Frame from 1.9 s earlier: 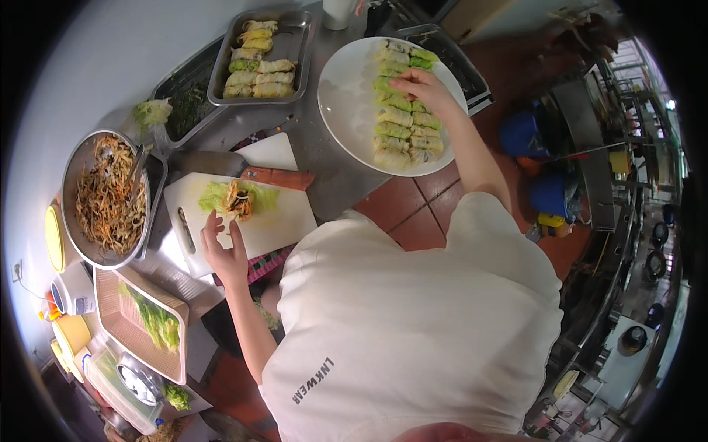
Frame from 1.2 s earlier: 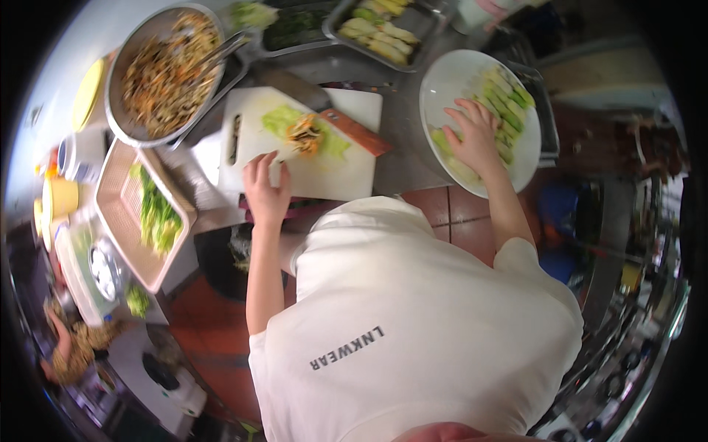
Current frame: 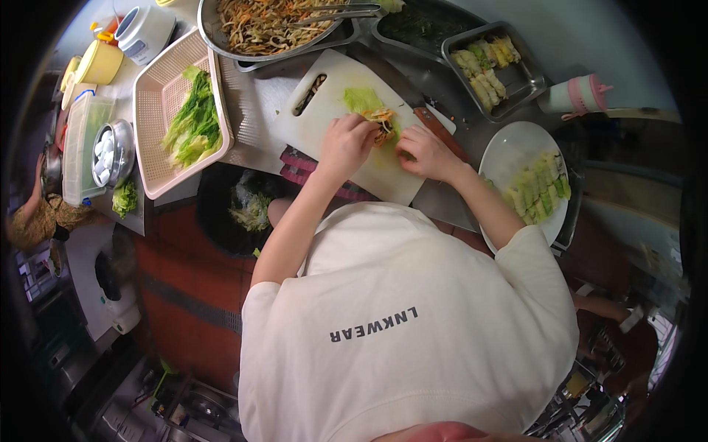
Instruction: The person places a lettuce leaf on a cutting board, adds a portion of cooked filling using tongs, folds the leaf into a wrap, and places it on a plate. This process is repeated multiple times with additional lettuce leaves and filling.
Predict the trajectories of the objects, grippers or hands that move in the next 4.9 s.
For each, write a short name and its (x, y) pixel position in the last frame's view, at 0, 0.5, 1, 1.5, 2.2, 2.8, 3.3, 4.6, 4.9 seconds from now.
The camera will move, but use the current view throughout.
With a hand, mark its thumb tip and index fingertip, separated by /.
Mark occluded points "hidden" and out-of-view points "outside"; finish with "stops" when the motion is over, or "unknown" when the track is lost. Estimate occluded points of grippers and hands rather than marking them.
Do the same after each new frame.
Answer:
green lettuce leaf wrap with filling: (376, 122) (376, 119) (368, 110) (366, 108) (369, 110) (371, 110) (364, 107) (367, 118) (365, 118)
left hand: (373, 136)/(374, 130) (376, 134)/(373, 128) (376, 130)/(375, 119) (368, 124)/(365, 110) (368, 133)/(374, 118) (369, 132)/(368, 118) (371, 136)/(376, 119) (368, 137)/(367, 120) (367, 137)/(370, 121)
right hand: (404, 159)/(404, 154) (404, 159)/(405, 153) (386, 121)/(386, 112) (383, 132)/(375, 118) (383, 132)/(377, 116) (392, 122)/(389, 99) (380, 113)/(369, 101) (379, 138)/(374, 125) (379, 128)/(373, 114)

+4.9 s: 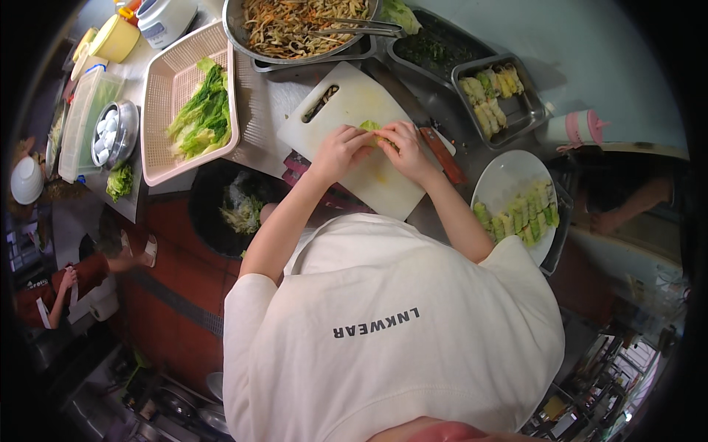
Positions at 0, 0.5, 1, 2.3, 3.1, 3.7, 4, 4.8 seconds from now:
green lettuce leaf wrap with filling: (372, 133) (376, 130) (370, 118) (491, 199) stops
pale yellow lettuce leaf wrap: hidden hidden hidden hidden hidden hidden (187, 147) (182, 132)
left hand: (370, 151)/(375, 136) (367, 139)/(372, 125) (354, 108)/(349, 98) (369, 159)/(372, 148) (327, 173)/(334, 155) (262, 190)/(260, 183) (187, 154)/(186, 146) (160, 123)/(164, 120)
right hand: (382, 143)/(379, 130) (380, 135)/(374, 121) (376, 127)/(370, 111) (492, 207)/(493, 201) (413, 169)/(416, 161) (343, 31)/(347, 27) (329, 57)/(328, 47) (365, 137)/(360, 136)

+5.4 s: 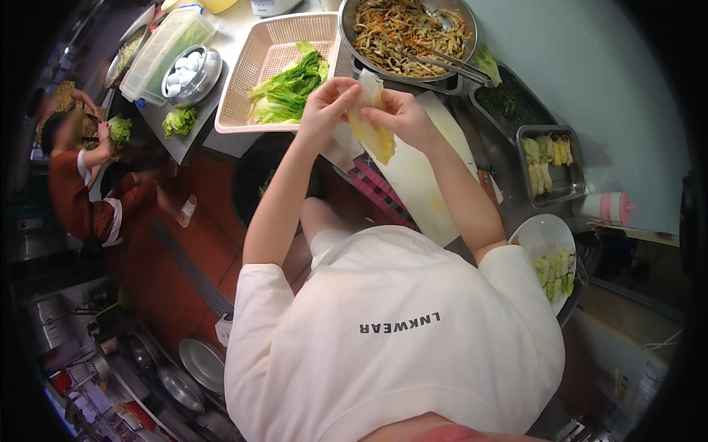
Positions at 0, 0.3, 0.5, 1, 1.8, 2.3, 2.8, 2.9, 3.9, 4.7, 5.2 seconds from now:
pale yellow lettuce leaf wrap: (372, 119) (389, 128) (403, 134) (421, 144) (417, 163) stops
metal tongs: (456, 66) (456, 66) (456, 66) (456, 66) (456, 66) (456, 66) (456, 66) (456, 66) (426, 44) (425, 38) (405, 53)
left hand: (356, 89)/(356, 84) (378, 131)/(379, 121) (386, 134)/(385, 127) (391, 157)/(394, 156) (406, 177)/(405, 145) (400, 176)/(391, 132) (397, 208)/(411, 197) (406, 189)/(415, 173) (399, 168)/(384, 129) (401, 169)/(390, 135) (398, 170)/(388, 137)
right hand: (364, 112)/(360, 103) (397, 124)/(391, 120) (414, 125)/(405, 121) (448, 162)/(437, 153) (430, 147)/(437, 135) (448, 141)/(455, 130) (436, 188)/(450, 156) (429, 176)/(437, 144) (440, 60)/(439, 52) (432, 47)/(429, 40) (411, 61)/(409, 49)

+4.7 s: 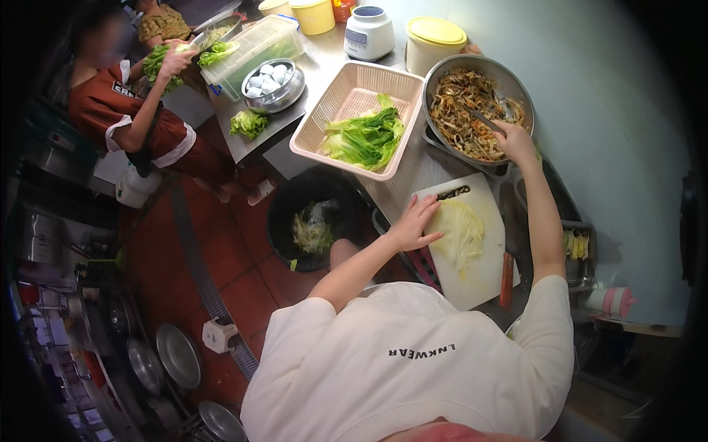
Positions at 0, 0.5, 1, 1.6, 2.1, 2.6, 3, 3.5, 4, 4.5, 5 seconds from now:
metal tongs: (490, 124) (470, 132) (495, 139) (493, 232) (493, 245) (502, 244) (503, 250) (520, 158) (499, 145) (510, 156) (510, 156)
portion of shredded cooked filling: hidden hidden hidden (463, 219) (460, 235) stops
left hand: (440, 236)/(439, 203) (437, 236)/(436, 204) (436, 235)/(435, 204) (445, 230)/(449, 209) (447, 235)/(449, 230) (445, 242)/(450, 221) (448, 245)/(455, 225) (451, 246)/(456, 223) (450, 245)/(455, 220) (445, 244)/(447, 227) (444, 247)/(448, 226)
right hand: (494, 133)/(493, 125) (472, 141)/(473, 129) (500, 152)/(500, 139) (513, 246)/(506, 229) (510, 261)/(504, 242) (520, 262)/(515, 242) (521, 267)/(518, 251) (532, 183)/(531, 165) (501, 153)/(504, 137) (474, 241)/(479, 238) (462, 245)/(464, 222)

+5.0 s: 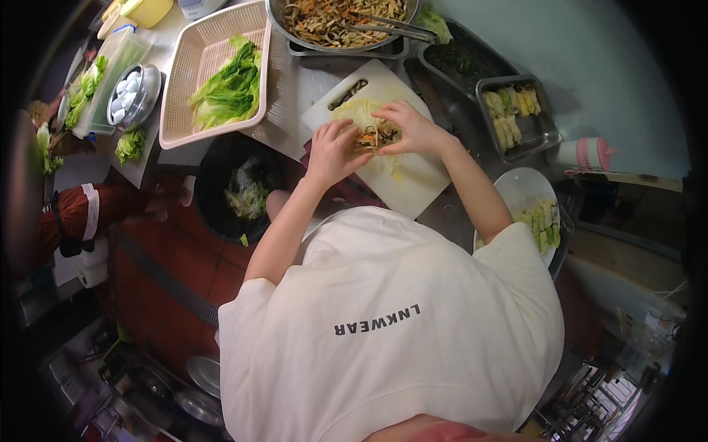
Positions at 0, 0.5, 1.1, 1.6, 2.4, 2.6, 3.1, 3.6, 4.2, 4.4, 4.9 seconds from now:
pale yellow lettuce leaf wrap: (371, 129) (372, 131) (371, 126) (371, 129) (363, 115) (367, 114) (365, 116) (360, 118) (361, 113) (364, 111) (373, 115)
left hand: (366, 155)/(359, 131) (363, 155)/(362, 130) (366, 147)/(371, 134) (352, 150)/(359, 131) (370, 135)/(369, 126) (368, 127)/(364, 119) (369, 135)/(365, 125) (367, 135)/(356, 123) (357, 118)/(351, 114) (369, 132)/(369, 119) (369, 132)/(369, 126)
right hand: (384, 144)/(375, 119) (398, 162)/(394, 145) (393, 173)/(397, 163) (384, 171)/(388, 164) (382, 129)/(378, 117) (381, 142)/(373, 127) (377, 133)/(371, 120) (374, 132)/(366, 119) (373, 133)/(366, 121) (376, 133)/(370, 116) (397, 121)/(397, 114)

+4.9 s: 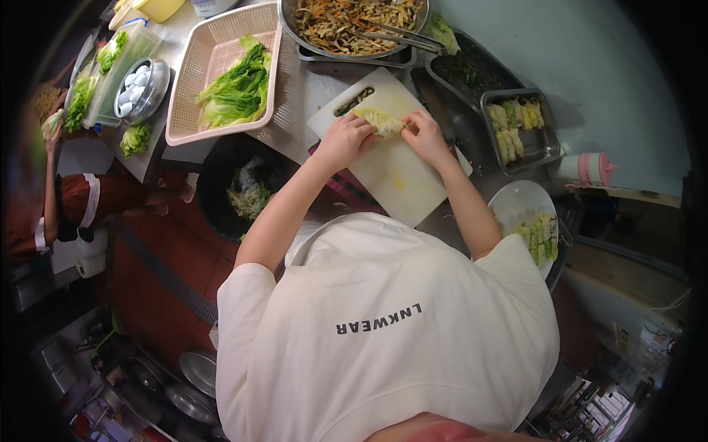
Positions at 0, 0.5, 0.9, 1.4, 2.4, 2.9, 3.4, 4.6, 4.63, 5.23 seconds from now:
pale yellow lettuce leaf wrap: (379, 123) (373, 122) (375, 142) (375, 137) (373, 128) (376, 123) (398, 182) hidden hidden hidden
left hand: (374, 139)/(374, 133) (369, 134)/(368, 122) (372, 161)/(375, 141) (374, 154)/(376, 137) (370, 139)/(370, 119) (365, 138)/(372, 110) (390, 190)/(392, 176) (266, 94)/(261, 83) (249, 87)/(243, 78) (221, 106)/(218, 107)
right hand: (403, 130)/(403, 123) (380, 143)/(375, 125) (382, 153)/(379, 138) (383, 155)/(380, 140) (382, 143)/(375, 125) (375, 134)/(373, 118) (395, 188)/(396, 172) (470, 179)/(469, 173) (462, 178)/(462, 172) (433, 188)/(432, 183)

